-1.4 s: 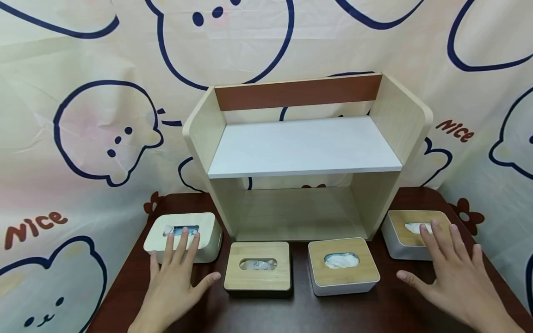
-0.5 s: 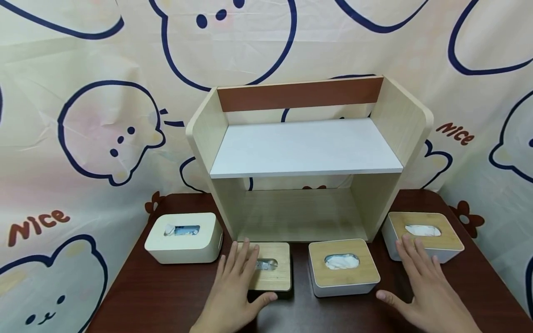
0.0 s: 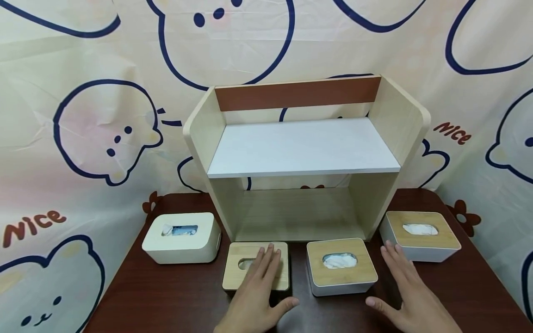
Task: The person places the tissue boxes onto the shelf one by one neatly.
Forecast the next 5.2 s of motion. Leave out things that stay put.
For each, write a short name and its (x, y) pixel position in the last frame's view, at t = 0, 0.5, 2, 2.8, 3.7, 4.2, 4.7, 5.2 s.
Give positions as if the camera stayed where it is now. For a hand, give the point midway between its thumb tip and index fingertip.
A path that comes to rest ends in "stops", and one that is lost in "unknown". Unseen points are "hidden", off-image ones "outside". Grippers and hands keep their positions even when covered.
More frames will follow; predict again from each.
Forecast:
small white tissue box with wooden lid: (341, 266) (341, 266) (341, 265) (339, 243) (335, 218) stops
left hand: (283, 273) (304, 276) (309, 271) (307, 248) (305, 221) stops
right hand: (367, 270) (359, 272) (361, 266) (359, 248) (353, 222) (351, 219) stops

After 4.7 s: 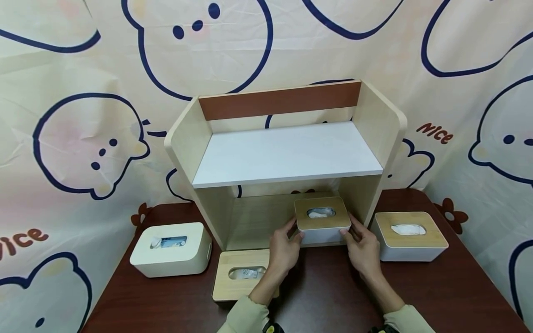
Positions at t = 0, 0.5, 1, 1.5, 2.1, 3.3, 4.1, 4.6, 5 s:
left hand: (295, 223) (295, 222) (295, 221) (282, 229) (250, 242) (210, 273) (216, 282) (220, 285) (220, 283)
right hand: (340, 221) (340, 221) (341, 222) (342, 234) (315, 250) (273, 273) (268, 281) stops

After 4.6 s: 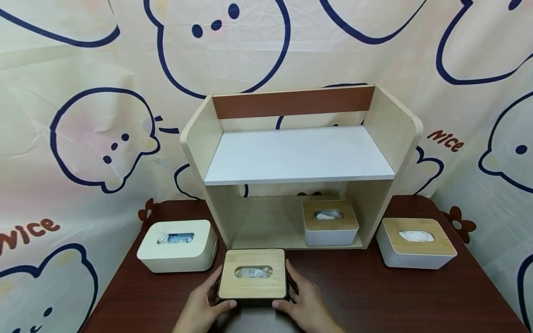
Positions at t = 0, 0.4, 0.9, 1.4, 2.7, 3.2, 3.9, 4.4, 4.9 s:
black tissue box with wooden lid: (253, 277) (254, 276) (260, 262) (267, 245) (265, 229) stops
left hand: (226, 283) (226, 282) (231, 268) (236, 250) (236, 235) (237, 232) (238, 232) (239, 234) (238, 242)
right hand: (274, 281) (275, 279) (281, 265) (287, 247) (283, 230) (284, 229) (284, 229) (285, 232) (286, 244)

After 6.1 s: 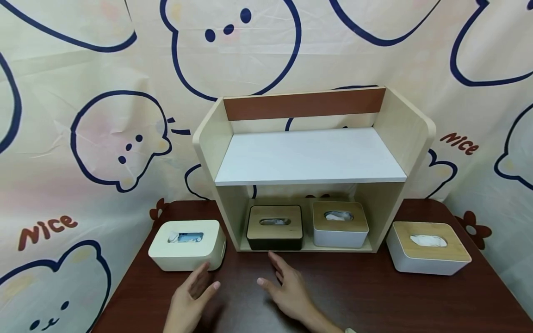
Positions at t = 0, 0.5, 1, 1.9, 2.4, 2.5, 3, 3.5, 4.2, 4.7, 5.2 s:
cream plastic tissue box: (187, 245) (187, 245) (187, 245) (186, 246) (186, 251) (186, 252) (185, 262) (192, 272) (220, 266) (243, 258) (264, 250)
left hand: (208, 269) (171, 271) (146, 267) (152, 251) (157, 257) (156, 260) (149, 275) (159, 282) (180, 277) (203, 268) (223, 259)
right hand: (258, 265) (238, 267) (222, 263) (206, 253) (207, 254) (208, 255) (211, 254) (221, 262) (249, 259) (271, 255) (292, 251)

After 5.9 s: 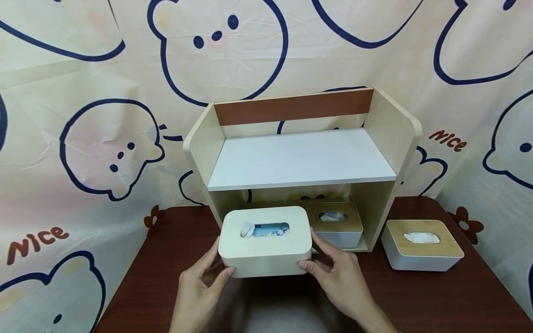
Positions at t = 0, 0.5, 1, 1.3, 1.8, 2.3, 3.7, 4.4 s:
cream plastic tissue box: (266, 241) (263, 234) (260, 223) (259, 215) (254, 201) (255, 183) (252, 151) (252, 151)
left hand: (222, 251) (218, 244) (214, 233) (210, 224) (203, 211) (203, 193) (207, 153) (210, 155)
right hand: (297, 245) (296, 238) (296, 226) (296, 216) (295, 201) (298, 184) (286, 144) (286, 145)

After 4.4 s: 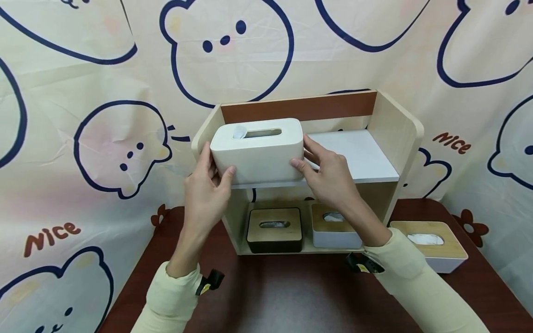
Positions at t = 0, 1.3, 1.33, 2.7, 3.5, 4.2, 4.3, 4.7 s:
wide white tissue box with wooden lid: (427, 245) (427, 245) (427, 245) (427, 245) (427, 244) (427, 250) (427, 252) (430, 259)
left hand: (217, 154) (295, 222) (298, 223) (385, 259) (399, 256) (406, 257) (406, 259) (406, 264)
right hand: (291, 146) (334, 214) (336, 216) (439, 265) (453, 252) (449, 258) (449, 260) (456, 267)

